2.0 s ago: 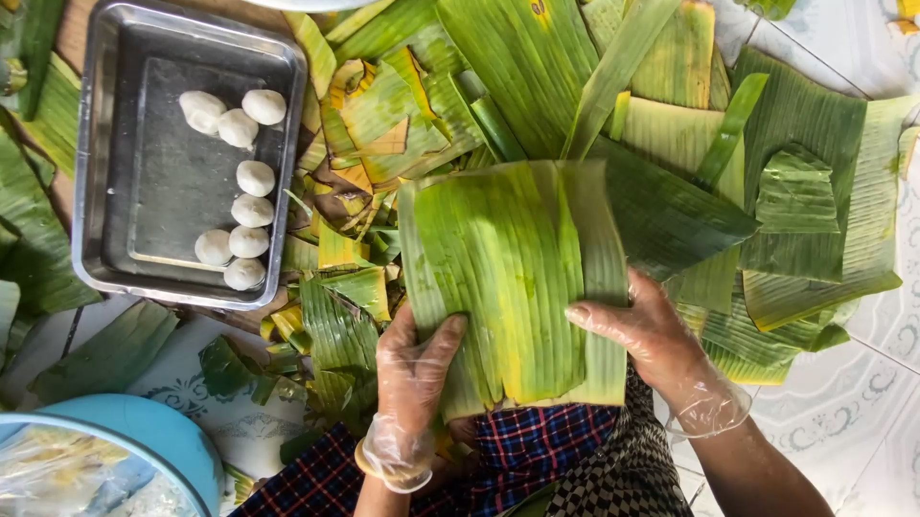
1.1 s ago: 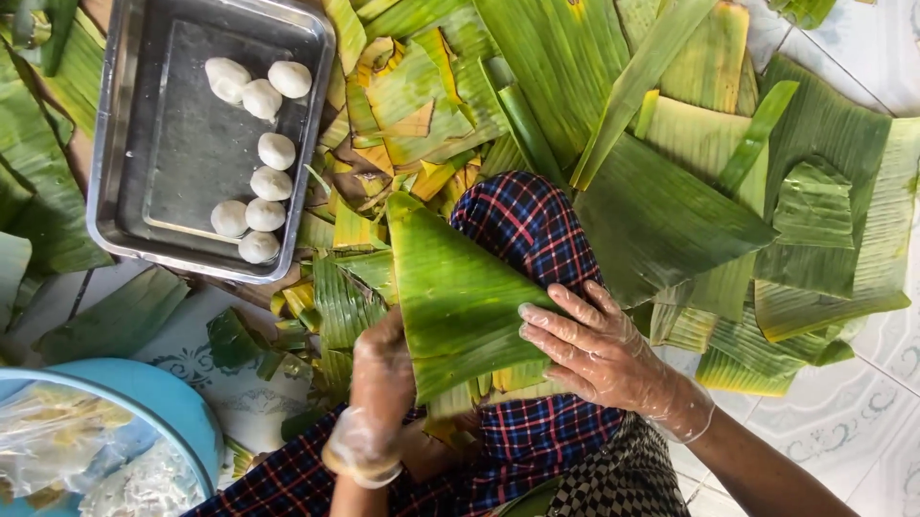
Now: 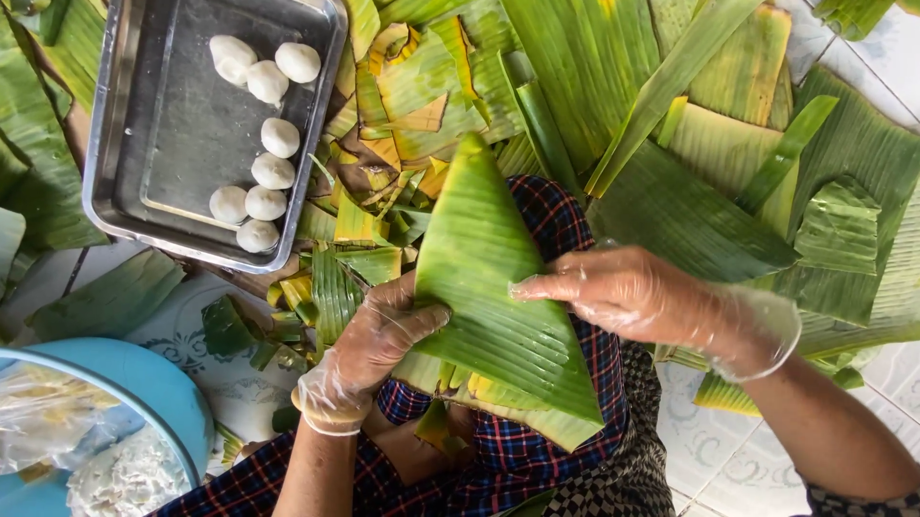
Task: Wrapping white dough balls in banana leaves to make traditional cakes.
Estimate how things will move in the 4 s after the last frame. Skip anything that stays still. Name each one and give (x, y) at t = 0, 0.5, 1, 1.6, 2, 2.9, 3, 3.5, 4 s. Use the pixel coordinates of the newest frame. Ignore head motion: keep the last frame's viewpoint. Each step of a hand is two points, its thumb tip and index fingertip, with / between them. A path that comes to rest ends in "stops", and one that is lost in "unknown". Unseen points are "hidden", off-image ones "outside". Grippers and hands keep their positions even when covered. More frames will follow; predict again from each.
layered banana leaf wrapper: (496, 294) (498, 292) (499, 281) (507, 270) (511, 272) (456, 257) (454, 258) (466, 279) (437, 339)
left hand: (441, 318)/(458, 304) (440, 319)/(460, 285) (450, 321)/(469, 284) (475, 319)/(475, 293) (472, 316)/(472, 308) (410, 308)/(395, 285) (396, 297)/(389, 281) (398, 294)/(396, 296) (386, 290)/(397, 292)
right hand: (576, 304)/(532, 283) (574, 317)/(537, 313) (554, 305)/(554, 314) (554, 282)/(560, 285) (563, 296)/(554, 253) (471, 291)/(467, 258) (472, 295)/(470, 270) (483, 302)/(475, 252) (452, 318)/(427, 331)

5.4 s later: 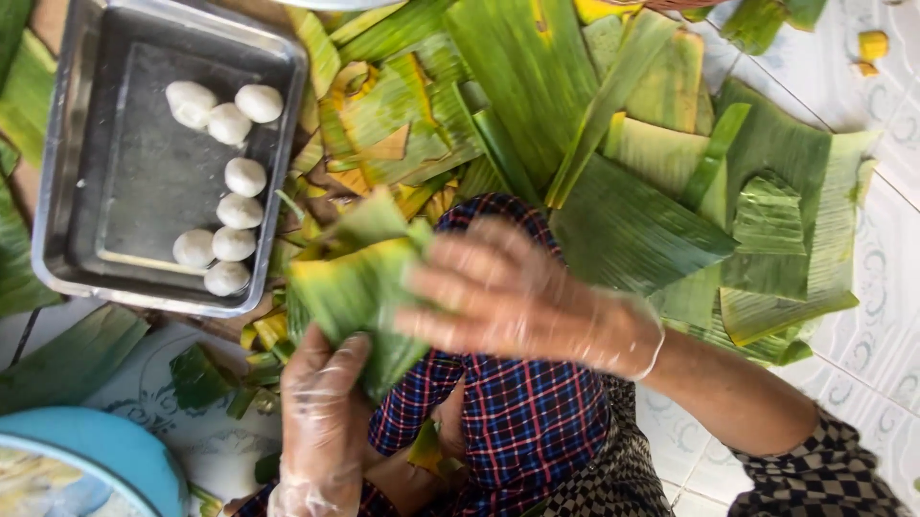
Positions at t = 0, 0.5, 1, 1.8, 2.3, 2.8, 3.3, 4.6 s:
layered banana leaf wrapper: (356, 287) (365, 265) (369, 259) (361, 262) (393, 253) (433, 265) (471, 295) (478, 314)
black-handled scissors: hidden hidden (638, 178) (638, 178) (650, 221) (571, 322) (590, 334) (614, 265)
dark green banana leaf piece: (635, 227) (656, 257) (699, 250) (734, 267) (716, 273) stops
long narrow banana leaf strip: (611, 101) (637, 102) (673, 110) (667, 195) stops
left hand: (362, 344)/(359, 308) (369, 346)/(270, 281) (369, 322)/(375, 308) (385, 324)/(367, 295) (408, 315)/(403, 296) (440, 329)/(444, 310) (455, 347)/(474, 320) (460, 352)/(484, 314)
right hand: (431, 291)/(414, 287) (623, 207)/(612, 176) (656, 241)/(658, 203) (674, 247)/(674, 225) (645, 260)/(641, 241) (612, 399)/(573, 313) (617, 383)/(594, 338) (626, 271)/(614, 273)

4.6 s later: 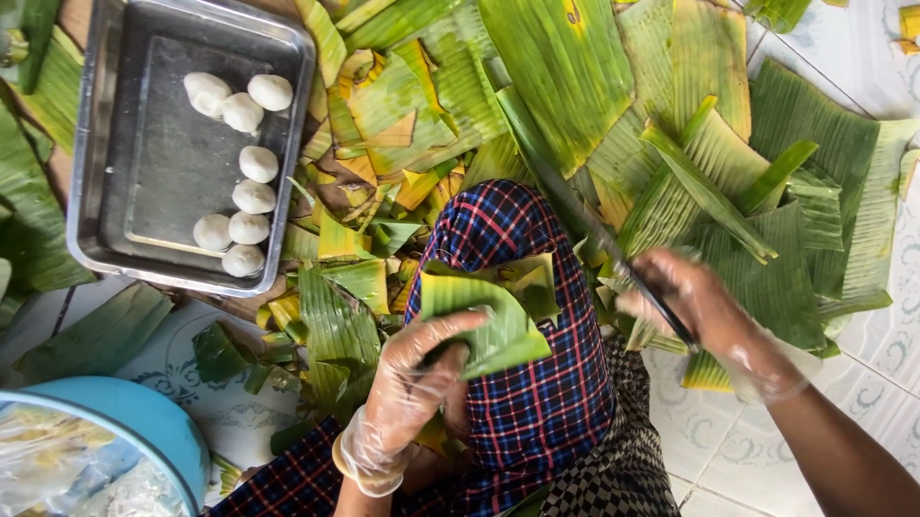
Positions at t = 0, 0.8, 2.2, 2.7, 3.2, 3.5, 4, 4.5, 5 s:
layered banana leaf wrapper: (482, 323) (361, 317) (377, 377) (392, 384) (366, 398) (353, 392) (378, 376) (396, 351) (428, 303)
black-handled scissors: (630, 273) (604, 211) stops
left hand: (463, 359)/(486, 325) (389, 354)/(385, 345) (387, 423)/(340, 376) (363, 409)/(359, 402) (370, 434)/(339, 403) (372, 424)/(371, 405) (411, 395)/(389, 361) (420, 395)/(412, 352) (365, 440)/(354, 376)
right hand: (642, 279)/(631, 280) (415, 365)/(397, 297) (405, 379)/(391, 353) (395, 383)/(380, 346) (405, 366)/(383, 347) (412, 351)/(396, 347) (410, 330)/(387, 288) (406, 300)/(384, 278) (417, 242)/(379, 238)

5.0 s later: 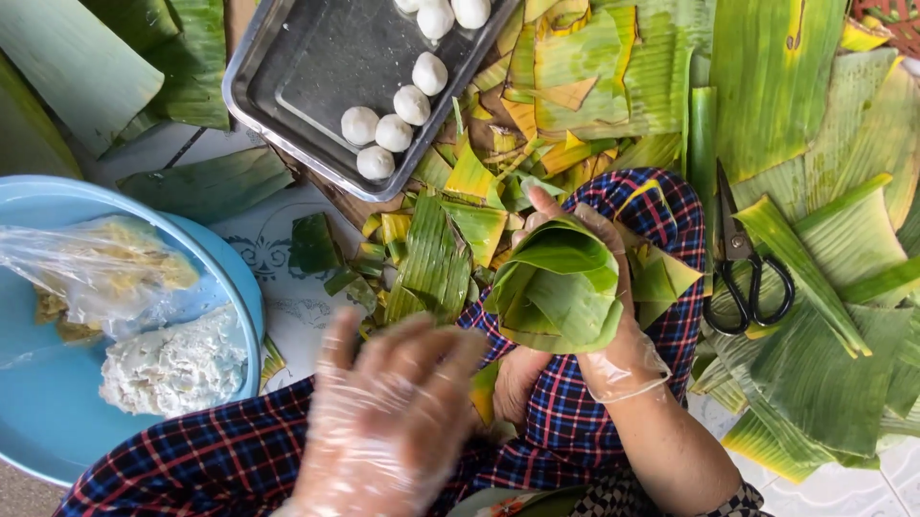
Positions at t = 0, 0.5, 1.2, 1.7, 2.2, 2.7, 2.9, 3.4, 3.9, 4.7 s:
layered banana leaf wrapper: (558, 287) (533, 255) (587, 200) (587, 192) (590, 193) (590, 186) (589, 185) (587, 196) (483, 174) (478, 258)
white dough ball: (410, 3) (410, 3) (349, 59) (316, 91) (353, 66) (324, 62) (330, 80) (330, 96) hidden hidden
left hand: (469, 406)/(491, 341) (528, 296)/(543, 227) (434, 18)/outside (318, 94)/(325, 54) (340, 70)/(367, 27) (325, 85)/(359, 47) (320, 106)/(350, 68) (322, 103)/(340, 75) (463, 202)/(489, 181) (467, 286)/(430, 229)
right hand: (572, 220)/(533, 200) (563, 195)/(522, 168) (635, 126)/(597, 94) (622, 111)/(580, 78) (623, 108)/(580, 81) (626, 104)/(581, 80) (624, 106)/(580, 82) (623, 109)/(578, 90) (527, 134)/(504, 121) (527, 176)/(496, 142)

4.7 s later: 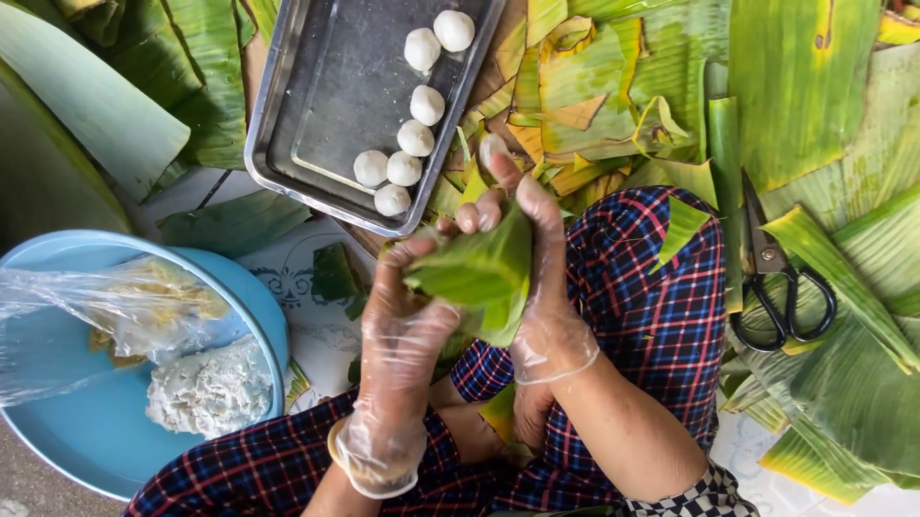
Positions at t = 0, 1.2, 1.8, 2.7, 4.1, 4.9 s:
layered banana leaf wrapper: (477, 273) (472, 370) (467, 386) (495, 342) (505, 316) (505, 312)
white dough ball: hidden (486, 354) (476, 360) (512, 336) hidden hidden
left hand: (465, 302)/(429, 247) (461, 378)/(431, 288) (440, 350)/(471, 303) (559, 407)/(501, 322) (486, 342)/(450, 277) (486, 334)/(475, 302)
right hand: (522, 191)/(491, 158) (468, 340)/(482, 300) (468, 367)/(451, 303) (491, 325)/(494, 281) (508, 326)/(515, 298) (497, 340)/(500, 304)

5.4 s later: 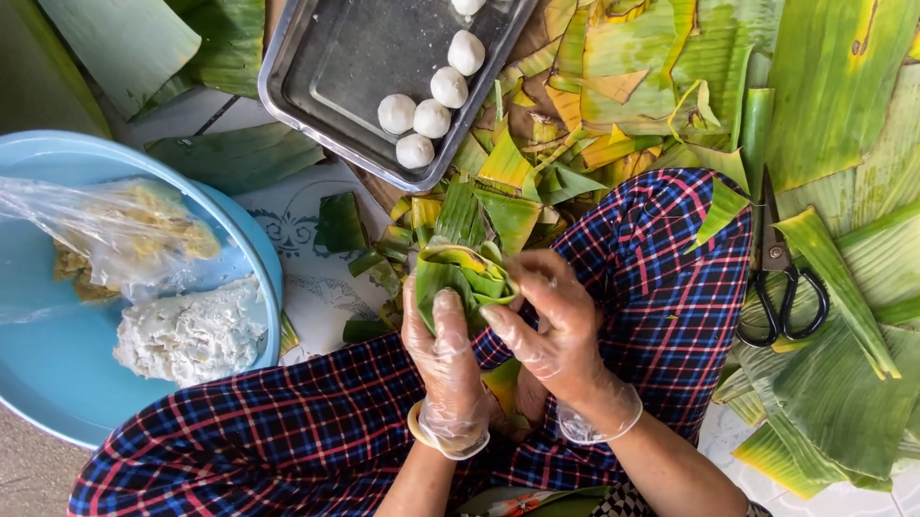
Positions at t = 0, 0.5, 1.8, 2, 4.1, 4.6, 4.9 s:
layered banana leaf wrapper: (463, 283) (447, 286) (482, 286) (498, 276) outside hidden hidden
left hand: (450, 298)/(456, 266) (440, 319)/(447, 251) (494, 326)/(508, 268) (503, 314)/(498, 325) (497, 318)/(476, 283) (511, 314)/(496, 268) (477, 307)/(464, 263)
right hand: (480, 310)/(489, 266) (463, 336)/(444, 301) (494, 307)/(490, 283) (502, 278)/(510, 252) outside unknown

